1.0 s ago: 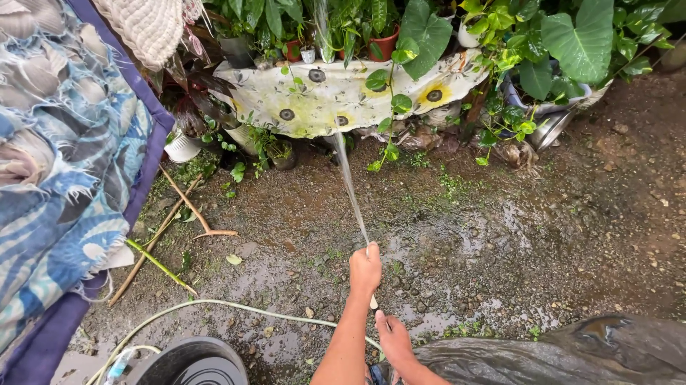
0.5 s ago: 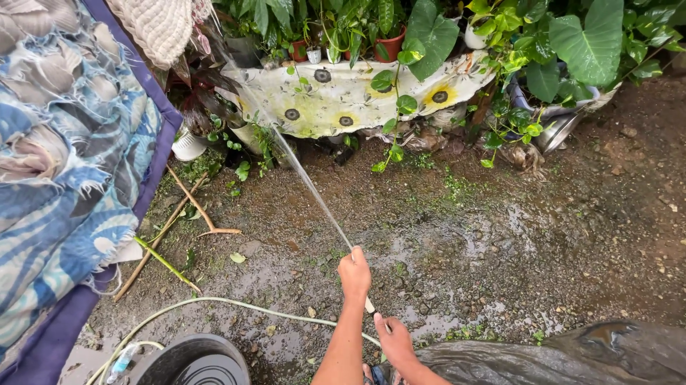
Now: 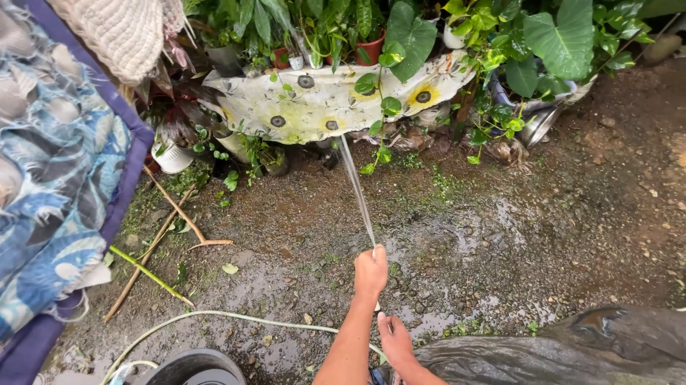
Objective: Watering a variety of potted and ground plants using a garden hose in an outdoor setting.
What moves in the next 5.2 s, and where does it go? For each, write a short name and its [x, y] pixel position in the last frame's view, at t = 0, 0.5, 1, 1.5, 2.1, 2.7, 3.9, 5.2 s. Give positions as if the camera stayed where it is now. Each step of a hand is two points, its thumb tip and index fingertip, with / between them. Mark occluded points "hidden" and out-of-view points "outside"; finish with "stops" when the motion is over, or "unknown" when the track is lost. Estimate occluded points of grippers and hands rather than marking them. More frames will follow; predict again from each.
pale green garden hose: [377, 307] [396, 305] [383, 303] [395, 301] [403, 302] [408, 306] [407, 307] [390, 299]
left hand: [379, 246]/[379, 268] [406, 244]/[405, 266] [376, 242]/[381, 264] [405, 238]/[406, 260] [421, 241]/[417, 264] [431, 247]/[423, 268] [427, 246]/[424, 268] [393, 237]/[392, 259]
right hand: [382, 311]/[383, 330] [399, 310]/[395, 326] [389, 309]/[388, 325] [397, 305]/[395, 322] [404, 308]/[399, 317] [406, 310]/[399, 323] [407, 310]/[399, 327] [393, 305]/[389, 320]

